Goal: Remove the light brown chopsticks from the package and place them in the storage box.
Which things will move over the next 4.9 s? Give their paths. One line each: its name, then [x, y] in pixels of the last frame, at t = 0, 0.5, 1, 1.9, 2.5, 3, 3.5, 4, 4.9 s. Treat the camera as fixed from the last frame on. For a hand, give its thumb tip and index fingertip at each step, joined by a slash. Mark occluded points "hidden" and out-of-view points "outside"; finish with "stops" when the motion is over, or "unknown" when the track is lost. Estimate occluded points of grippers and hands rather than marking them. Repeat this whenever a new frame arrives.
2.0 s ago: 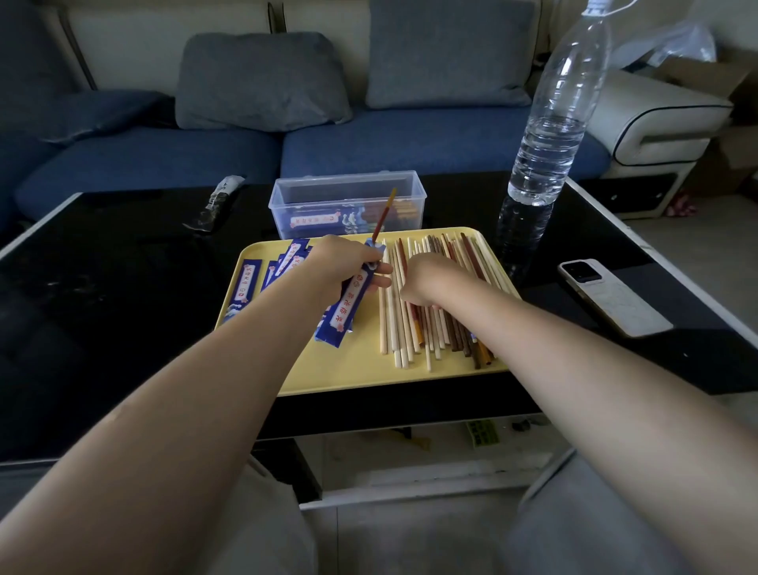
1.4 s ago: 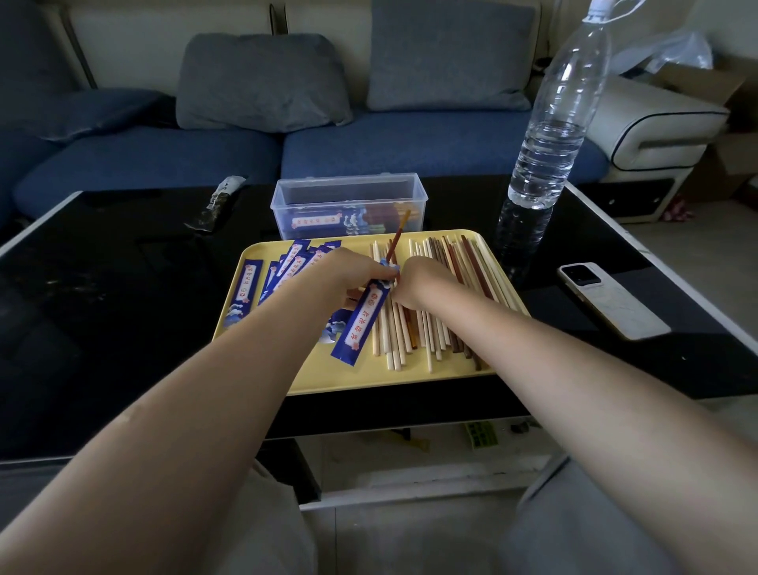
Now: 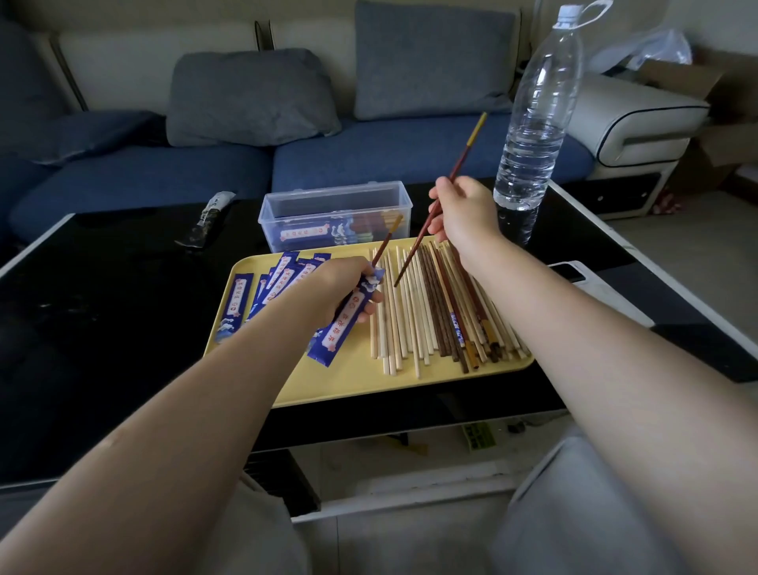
blue paper chopstick sleeve: [345, 318] [350, 315] [347, 310] [328, 212] [314, 209] hidden hidden hidden hidden
reddish-brown chopstick with gold end: [375, 260] [391, 265] [381, 245] [374, 203] [351, 197] hidden hidden hidden hidden
reddish-brown chopstick with gold end: [439, 202] [447, 215] [386, 242] [375, 206] [352, 199] hidden hidden hidden hidden
blue paper chopstick sleeve: hidden hidden hidden [332, 303] [332, 303] [332, 303] [332, 303] [334, 299] [394, 265]
left hand: [372, 276]/[375, 282] [378, 279]/[381, 292] [371, 266]/[376, 274] [316, 222]/[302, 204] [333, 279]/[321, 262] [317, 264]/[295, 248] [321, 273]/[290, 260] [324, 286]/[300, 272] [417, 268]/[384, 285]
right hand: [445, 179]/[434, 195] [462, 193]/[445, 208] [376, 252]/[374, 262] [424, 193]/[423, 194] [390, 182]/[392, 189] [391, 200]/[402, 181] [335, 315]/[358, 312] [326, 322]/[339, 325] [453, 254]/[452, 268]

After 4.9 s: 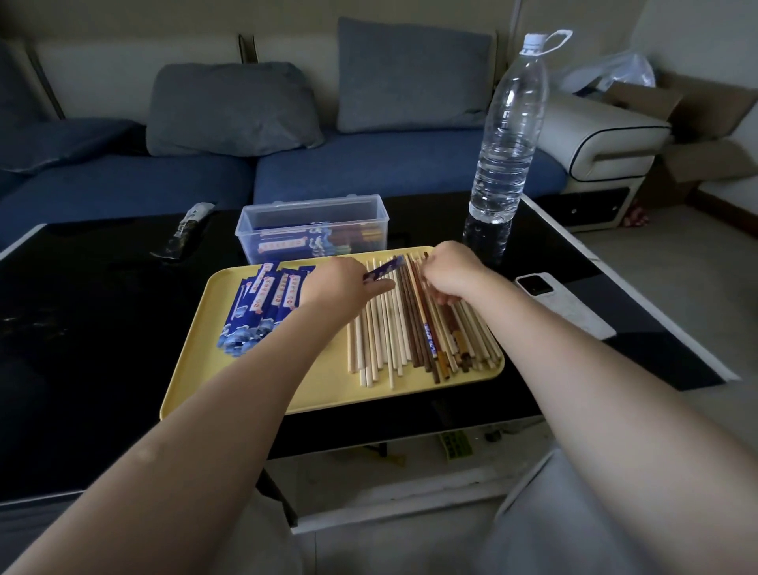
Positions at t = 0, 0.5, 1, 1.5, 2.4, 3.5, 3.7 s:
blue paper chopstick sleeve: [370, 277] [352, 310] [349, 301] [334, 293] [325, 312] [347, 324] [340, 327]
reddish-brown chopstick with gold end: hidden hidden [407, 287] [433, 216] [366, 262] [361, 271] [359, 274]
reddish-brown chopstick with gold end: hidden hidden hidden hidden hidden [409, 259] [399, 219]
left hand: [391, 280]/[359, 297] [370, 316]/[358, 320] [364, 270]/[371, 303] [345, 276]/[353, 293] [340, 274]/[355, 294] [358, 292]/[360, 297] [353, 298]/[357, 303]
right hand: [427, 266]/[426, 280] [417, 303]/[427, 297] [404, 264]/[401, 252] [432, 208]/[418, 223] [355, 246]/[362, 280] [408, 249]/[400, 244] [395, 222]/[393, 224]

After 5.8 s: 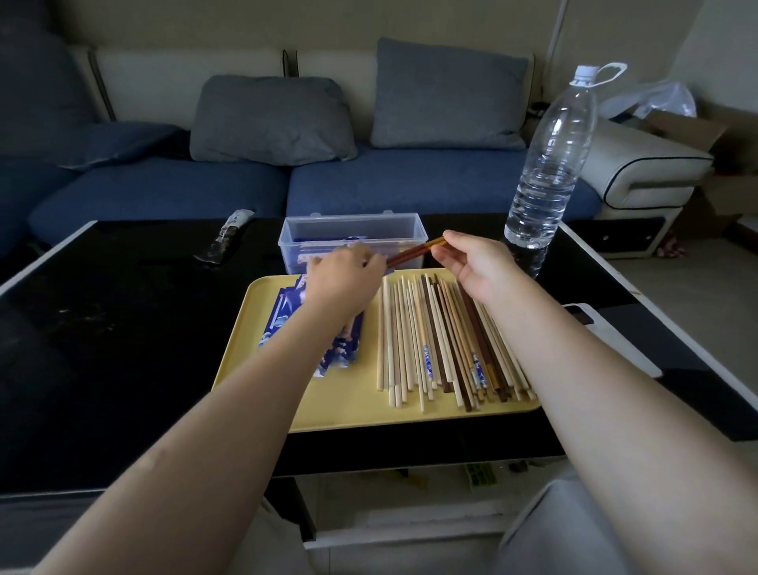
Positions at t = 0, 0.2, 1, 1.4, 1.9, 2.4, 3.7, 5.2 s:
blue paper chopstick sleeve: hidden [351, 223] [329, 234] hidden hidden hidden hidden hidden
reddish-brown chopstick with gold end: [394, 257] [400, 217] [368, 225] hidden hidden hidden hidden hidden
reddish-brown chopstick with gold end: [397, 261] [401, 221] [370, 228] hidden hidden hidden hidden hidden
blue paper chopstick sleeve: hidden hidden [350, 325] [350, 325] [348, 323] [368, 295] [388, 321] [378, 330]
reddish-brown chopstick with gold end: hidden hidden hidden hidden hidden hidden [450, 289] [452, 260]
left hand: [374, 255]/[369, 262] [329, 238]/[316, 222] [338, 283]/[332, 272] [328, 307]/[326, 312] [333, 320]/[335, 306] [359, 306]/[356, 250] [411, 324]/[404, 314] [417, 301]/[409, 318]
right hand: [445, 237]/[444, 235] [450, 212]/[456, 213] [414, 227]/[421, 222] [364, 311]/[372, 319] [351, 333]/[359, 333] [380, 294]/[378, 302] [448, 292]/[447, 282] [475, 236]/[484, 234]

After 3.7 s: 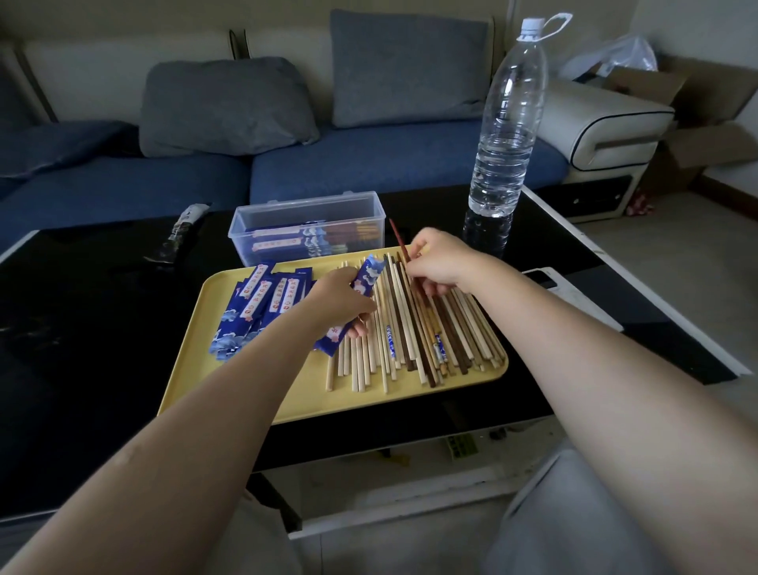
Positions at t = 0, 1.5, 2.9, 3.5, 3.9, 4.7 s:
blue paper chopstick sleeve: [351, 305] [340, 315] [344, 327] [343, 329] [343, 333] [350, 328]
reddish-brown chopstick with gold end: [411, 266] [411, 236] [370, 278] [370, 279] [371, 281] [372, 272]
left hand: [373, 306]/[366, 296] [376, 281]/[370, 300] [370, 298]/[369, 315] [370, 299]/[367, 315] [368, 298]/[363, 315] [374, 296]/[372, 307]
right hand: [409, 269]/[408, 260] [431, 209]/[442, 206] [426, 303]/[444, 289] [413, 292]/[416, 281] [406, 294]/[416, 285] [387, 235]/[386, 221]

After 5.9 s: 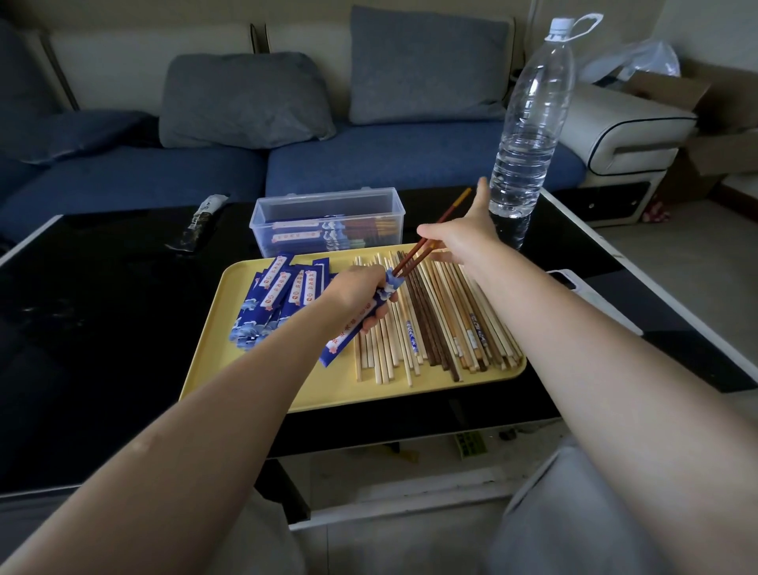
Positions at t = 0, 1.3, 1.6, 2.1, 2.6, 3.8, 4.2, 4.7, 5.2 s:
blue paper chopstick sleeve: [361, 318] [331, 209] [310, 213] [305, 215] hidden hidden hidden hidden hidden
reddish-brown chopstick with gold end: [397, 270] [375, 202] [350, 203] [347, 204] hidden hidden hidden hidden hidden
reddish-brown chopstick with gold end: [426, 242] [377, 206] [351, 207] [348, 208] hidden hidden hidden hidden hidden
blue paper chopstick sleeve: hidden hidden hidden hidden hidden hidden [352, 256] [339, 300] [345, 305]
bamboo chopstick with blue patterned end: [407, 318] [407, 318] [407, 318] [407, 318] [407, 318] [407, 318] [407, 318] [399, 298] [448, 189]
left hand: [385, 278]/[390, 298] [322, 255]/[320, 265] [318, 255]/[316, 266] [321, 255]/[320, 264] [307, 282]/[304, 281] [366, 243]/[361, 250] [357, 257]/[353, 251] [360, 280]/[360, 287] [379, 291]/[368, 295]
right hand: [422, 235]/[480, 180] [420, 200]/[426, 199] [388, 195]/[390, 202] [392, 204]/[394, 198] [338, 279]/[346, 286] [391, 240]/[386, 246] [404, 305]/[415, 308] [393, 287]/[402, 289] [456, 173]/[439, 189]

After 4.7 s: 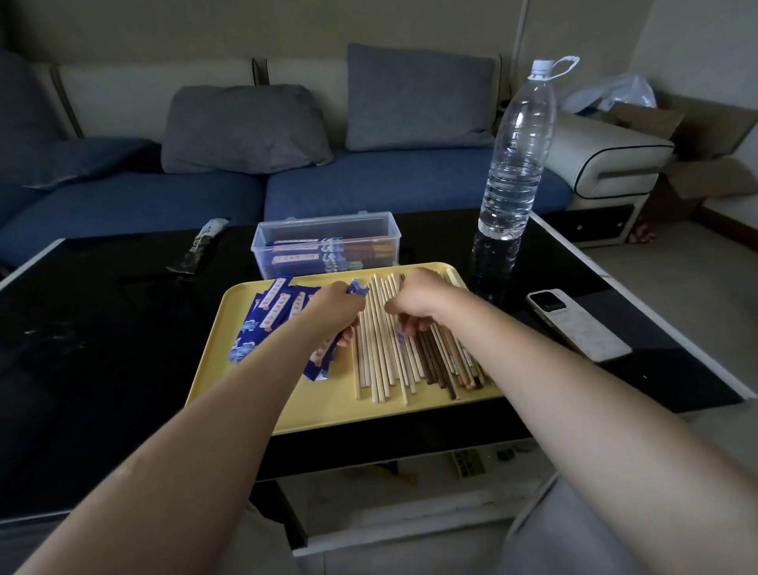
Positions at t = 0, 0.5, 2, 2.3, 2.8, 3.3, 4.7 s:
blue paper chopstick sleeve: [338, 320] [344, 325] [365, 362] [363, 362] [363, 361] [358, 356] [360, 350]
bamboo chopstick with blue patterned end: [397, 318] [441, 214] [394, 312] [395, 314] [393, 314] [384, 298] [399, 288]
bamboo chopstick with blue patterned end: [469, 339] [469, 339] [469, 339] [469, 339] [460, 320] [431, 219] [407, 283]
left hand: [358, 300]/[358, 307] [377, 311]/[366, 315] [397, 320]/[396, 330] [396, 321]/[395, 338] [396, 321]/[395, 335] [378, 313]/[386, 317] [388, 291]/[398, 311]
right hand: [390, 307]/[399, 309] [449, 200]/[433, 214] [458, 318]/[469, 320] [456, 318]/[465, 314] [443, 304]/[453, 308] [422, 221]/[419, 230] [432, 247]/[426, 248]

